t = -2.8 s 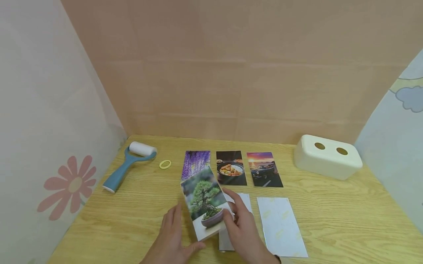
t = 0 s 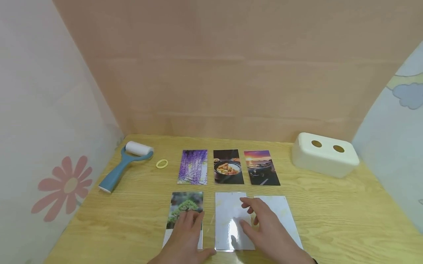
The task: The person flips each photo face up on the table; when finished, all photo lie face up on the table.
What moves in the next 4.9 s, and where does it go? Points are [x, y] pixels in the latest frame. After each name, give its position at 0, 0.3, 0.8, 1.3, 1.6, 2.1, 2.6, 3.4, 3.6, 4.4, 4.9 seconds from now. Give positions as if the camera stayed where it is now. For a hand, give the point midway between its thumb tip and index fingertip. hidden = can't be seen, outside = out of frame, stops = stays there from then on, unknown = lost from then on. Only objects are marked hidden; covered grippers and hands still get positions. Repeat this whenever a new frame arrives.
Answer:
taco plate photo: [233, 220] [233, 220] [233, 220] [234, 220] [235, 219] [238, 217] [238, 213] [238, 209] [236, 208] [233, 209] [232, 217]
left hand: [213, 235] [221, 237] [222, 241] [224, 243] [226, 238] [234, 230] [243, 229] [245, 227] [242, 225] [225, 223] [225, 228]
right hand: [242, 214] [255, 230] [256, 237] [255, 239] [254, 239] [243, 225] [243, 217] [250, 212] [251, 214] [254, 218] [251, 224]

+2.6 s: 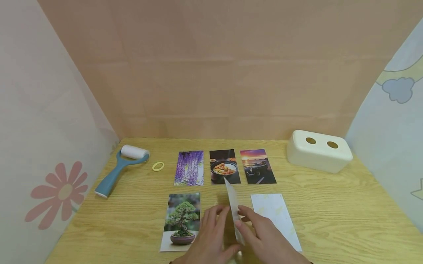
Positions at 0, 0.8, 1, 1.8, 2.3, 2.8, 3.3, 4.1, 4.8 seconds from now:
taco plate photo: [234, 212] [233, 208] [232, 207] [229, 209] [229, 216] [228, 219] stops
left hand: [240, 228] [242, 226] [239, 225] [222, 223] [223, 228] [224, 232] [225, 233] [232, 233] [259, 249]
right hand: [239, 217] [246, 211] [248, 213] [251, 217] [248, 222] [246, 225] [246, 232] [252, 222] [280, 224]

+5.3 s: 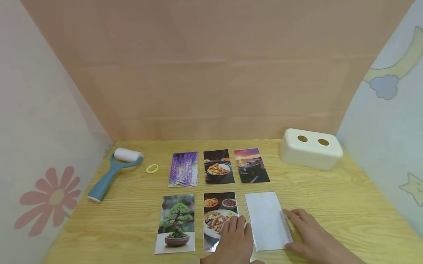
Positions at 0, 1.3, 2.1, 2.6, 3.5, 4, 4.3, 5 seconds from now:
pink flower photo: [268, 221] [269, 215] [268, 211] [266, 209] [267, 207] [268, 213] [268, 218] [266, 220]
left hand: [259, 246] [270, 231] [276, 228] [274, 225] [263, 222] [261, 233] stops
right hand: [288, 232] [281, 231] [272, 218] [274, 219] [293, 215] [291, 217] [289, 221] [285, 220]

